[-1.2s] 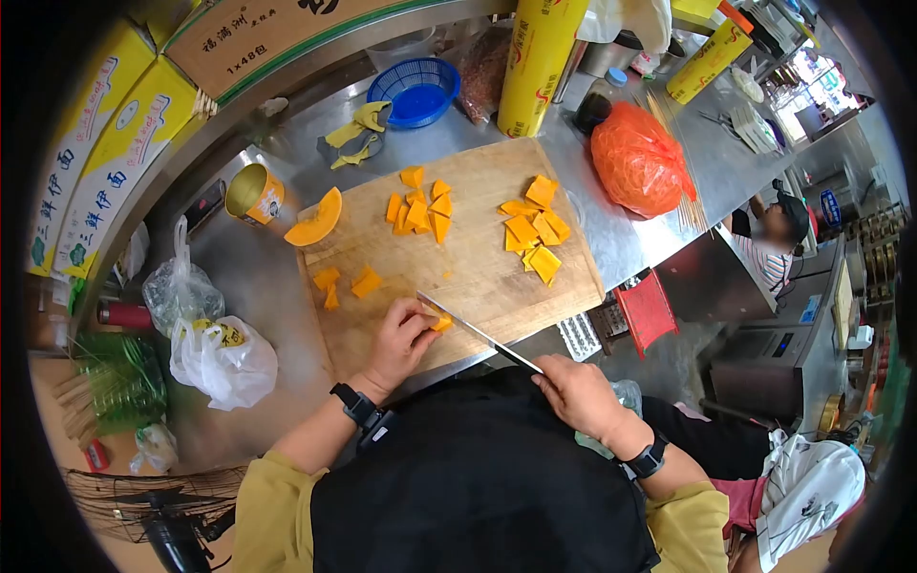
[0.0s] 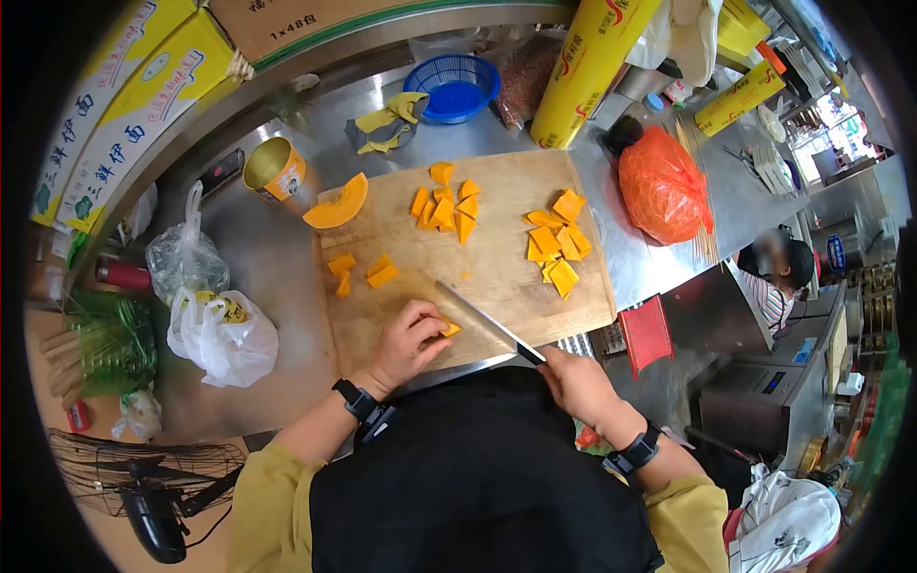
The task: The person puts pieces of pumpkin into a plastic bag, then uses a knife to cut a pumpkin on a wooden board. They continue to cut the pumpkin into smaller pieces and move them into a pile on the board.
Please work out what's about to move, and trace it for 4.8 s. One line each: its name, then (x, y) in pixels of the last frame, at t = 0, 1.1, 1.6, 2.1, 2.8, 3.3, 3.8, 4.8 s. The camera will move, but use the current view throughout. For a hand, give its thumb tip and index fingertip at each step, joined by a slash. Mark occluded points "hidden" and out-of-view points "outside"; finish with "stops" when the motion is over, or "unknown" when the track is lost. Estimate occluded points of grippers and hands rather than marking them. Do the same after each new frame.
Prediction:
steel cleaver with black handle: (491, 322) (593, 350) (545, 343) (516, 339) (468, 342) (465, 342) (495, 319) (452, 325)
small orange pumpkin chunk: (450, 329) (457, 334) (450, 337) (436, 329) (431, 335) (433, 335) (440, 307) (431, 313)
left hand: (446, 340)/(441, 329) (514, 230)/(533, 239) (441, 352)/(452, 327) (438, 333)/(431, 320) (428, 337)/(430, 328) (431, 335)/(433, 326) (433, 305)/(432, 290) (436, 321)/(424, 300)
right hand: (541, 371)/(546, 362) (595, 394)/(591, 381) (565, 392)/(564, 386) (541, 392)/(551, 385) (497, 410)/(510, 403) (492, 410)/(506, 405) (512, 384)/(523, 379) (489, 390)/(499, 382)

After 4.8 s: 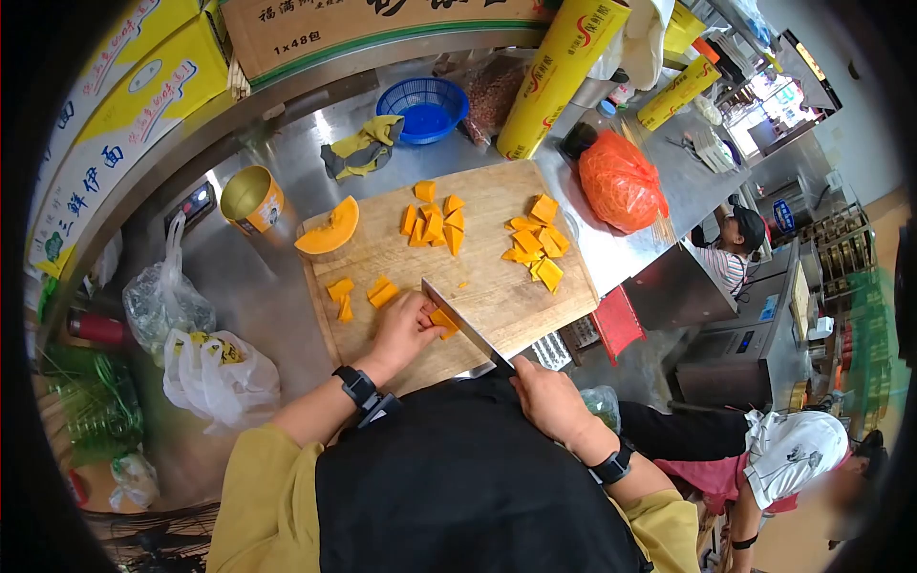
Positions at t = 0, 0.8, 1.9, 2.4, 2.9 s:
steel cleaver with black handle: (467, 328) (473, 323) (450, 312) (481, 315) (492, 310)
small orange pumpkin chunk: (443, 321) (443, 319) (445, 318) (432, 317) (419, 315)
left hand: (444, 330)/(430, 312) (436, 332)/(437, 317) (438, 334)/(437, 322) (404, 275)/(425, 262) (404, 272)/(412, 290)
right hand: (513, 381)/(520, 373) (518, 377)/(523, 368) (502, 360)/(502, 350) (528, 376)/(533, 364) (518, 370)/(511, 359)

